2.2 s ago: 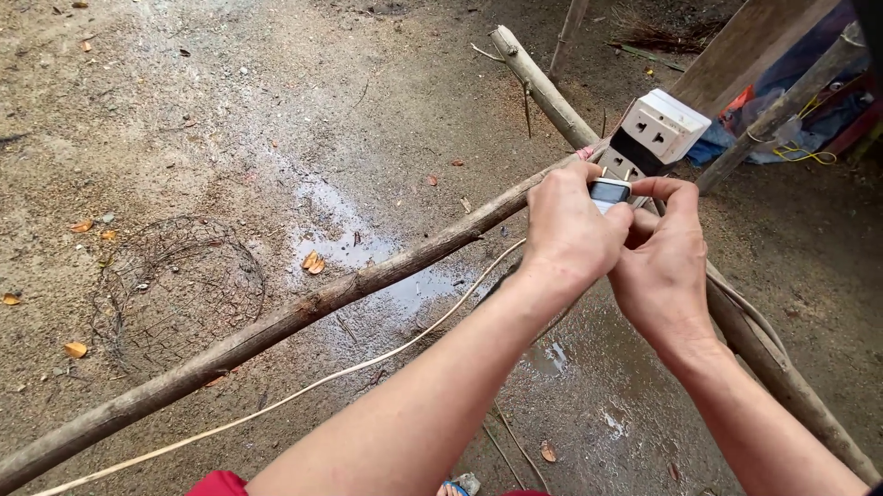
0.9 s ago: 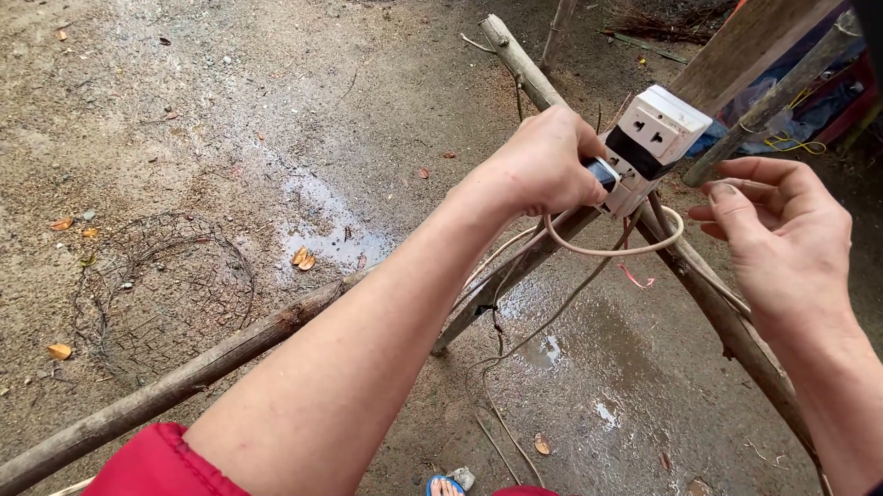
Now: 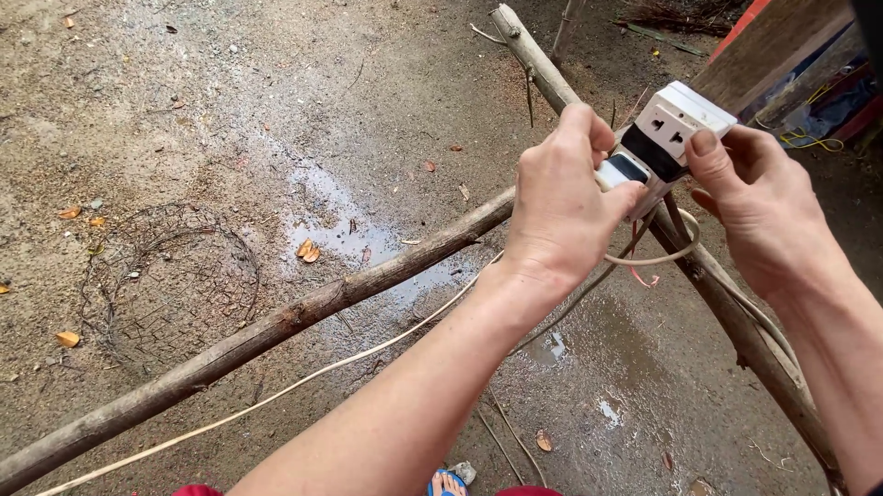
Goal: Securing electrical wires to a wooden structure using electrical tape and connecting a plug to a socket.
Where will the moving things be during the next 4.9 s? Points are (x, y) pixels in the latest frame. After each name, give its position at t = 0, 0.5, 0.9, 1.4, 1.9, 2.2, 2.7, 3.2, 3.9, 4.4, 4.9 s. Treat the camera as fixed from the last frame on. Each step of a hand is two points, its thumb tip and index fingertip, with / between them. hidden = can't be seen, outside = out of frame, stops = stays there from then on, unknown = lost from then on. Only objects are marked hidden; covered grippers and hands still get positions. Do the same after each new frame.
left hand: (644, 190)/(610, 150) (647, 189)/(620, 147) (656, 190)/(635, 153) (663, 213)/(627, 126) (385, 434)/(385, 414) outside outside outside outside (625, 226)/(599, 190) (643, 185)/(611, 159)
right hand: (701, 137)/(703, 129) (693, 140)/(704, 138) (696, 145)/(709, 141) (702, 144)/(707, 138) (739, 245)/(747, 250) (326, 494)/outside outside outside outside (779, 82)/(860, 46) (687, 93)/(748, 74)

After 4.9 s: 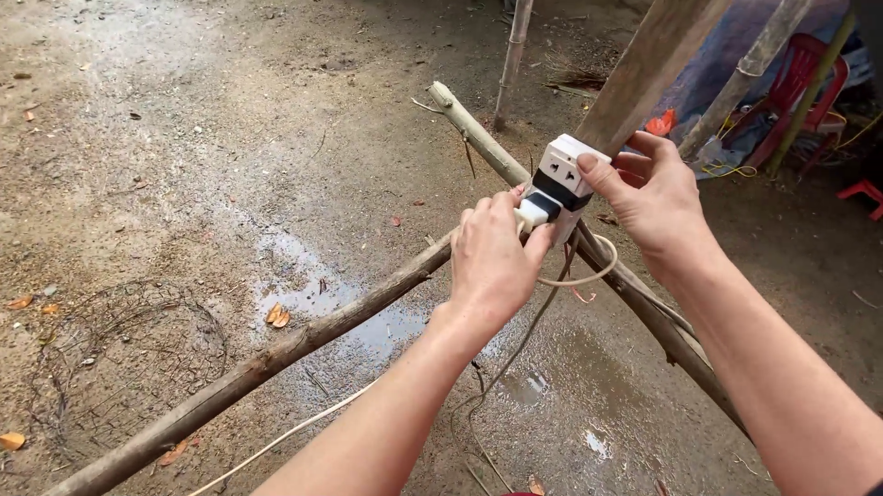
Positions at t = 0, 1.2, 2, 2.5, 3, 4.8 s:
left hand: (546, 229)/(520, 210) (513, 331)/(504, 303) outside unknown
right hand: (566, 153)/(616, 134) (641, 309)/(616, 332) outside outside outside outside

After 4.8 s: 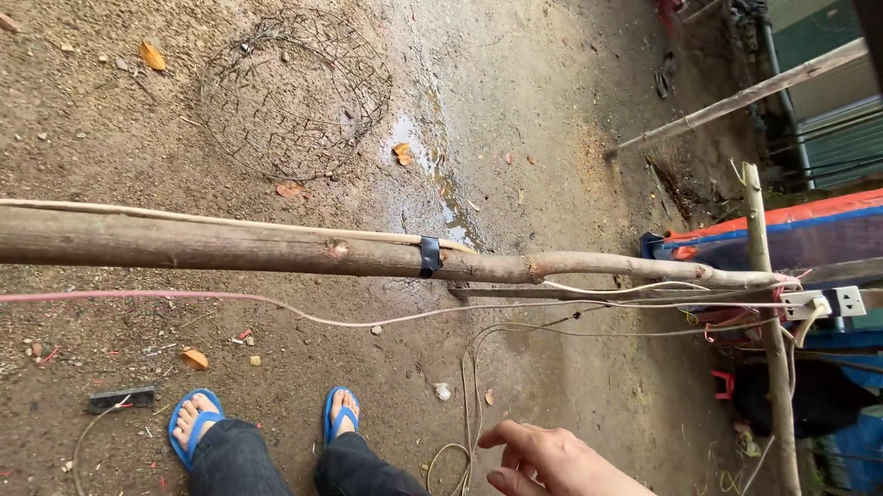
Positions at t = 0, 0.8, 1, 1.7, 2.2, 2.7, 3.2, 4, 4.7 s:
pink electrical cable: (69, 296) (69, 296) (109, 352) outside (514, 483) (422, 242) (218, 181) (335, 236) (319, 230)
right hand: (491, 474)/(483, 451) outside outside/(467, 489) (428, 455)/(425, 422) (411, 427)/(419, 418) (575, 305)/(565, 302) (513, 258)/(498, 243) (560, 284)/(551, 245) (635, 299)/(637, 292)

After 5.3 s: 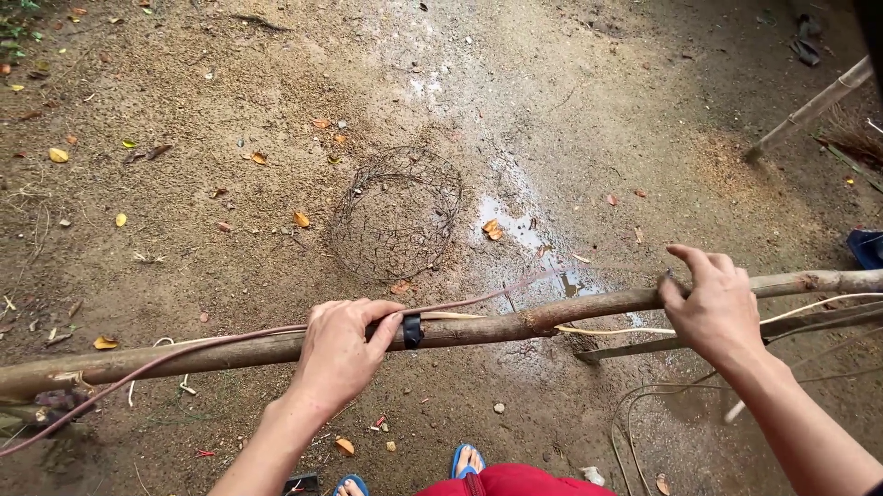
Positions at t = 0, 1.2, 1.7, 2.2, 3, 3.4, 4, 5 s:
pink electrical cable: (262, 332) (256, 335) (269, 333) (255, 333) (298, 360) (296, 386) (278, 389) (279, 387)
left hand: (402, 321)/(405, 309) (396, 322)/(407, 316) (409, 323)/(420, 313) (393, 311)/(396, 292) (409, 351)/(394, 350) (413, 350)/(404, 350) (404, 348)/(398, 347) (407, 353)/(397, 353)
right hand: (661, 281)/(671, 245) (468, 331)/(459, 318) (463, 331)/(455, 314) (472, 342)/(477, 319) (463, 349)/(461, 340) (456, 365)/(456, 357) (418, 348)/(422, 332) (411, 333)/(423, 328)

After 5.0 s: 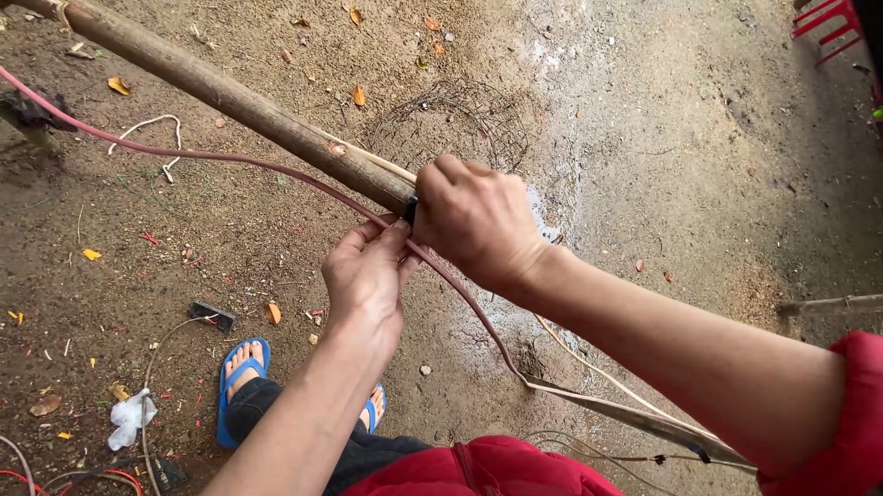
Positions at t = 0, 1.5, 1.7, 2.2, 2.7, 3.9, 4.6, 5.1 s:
pink electrical cable: (262, 164) (262, 132) (265, 134) (273, 133) (277, 133) stops
strip of black electrical tape: (411, 209) (436, 182) (442, 178) (442, 182) (428, 196) (423, 203) (428, 204) (432, 200)
left hand: (404, 222)/(392, 220) (403, 200)/(396, 189) (408, 189)/(399, 183) (415, 184)/(388, 187) (420, 176)/(410, 170) (419, 173)/(407, 192) (403, 198)/(364, 205) (431, 222)/(425, 218)
right hand: (423, 200)/(438, 202) (444, 179)/(451, 183) (446, 174)/(453, 178) (446, 179)/(452, 186) (431, 200)/(438, 201) (440, 214)/(434, 192) (444, 218)/(432, 183) (444, 217)/(441, 175)

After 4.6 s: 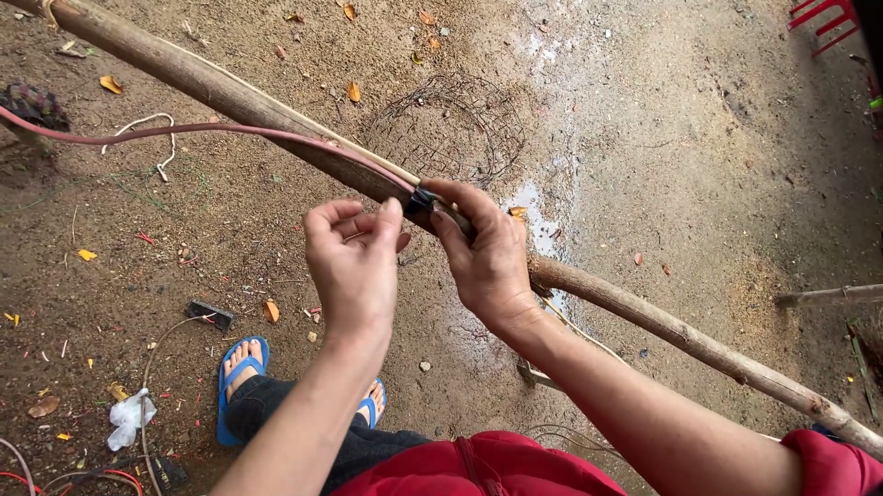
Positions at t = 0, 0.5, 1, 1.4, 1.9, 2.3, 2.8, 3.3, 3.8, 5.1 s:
pink electrical cable: (269, 132) (268, 136) (270, 135) (278, 133) (273, 134) (277, 136) (279, 135) (269, 136) (271, 136) (264, 166)
left hand: (394, 197)/(356, 205) (424, 221)/(418, 217) (405, 226)/(410, 239) (410, 213)/(408, 218) (419, 217)/(415, 225) (425, 218)/(418, 226) (387, 227)/(385, 217) (396, 248)/(404, 214) (386, 258)/(392, 225) (385, 224)/(386, 222)
right hand: (437, 217)/(424, 181) (437, 216)/(433, 174) (434, 217)/(431, 182) (440, 213)/(432, 179) (435, 217)/(429, 179) (419, 214)/(418, 181) (415, 219)/(421, 188) (405, 231)/(428, 196) (402, 223)/(427, 194) (434, 233)/(415, 179)

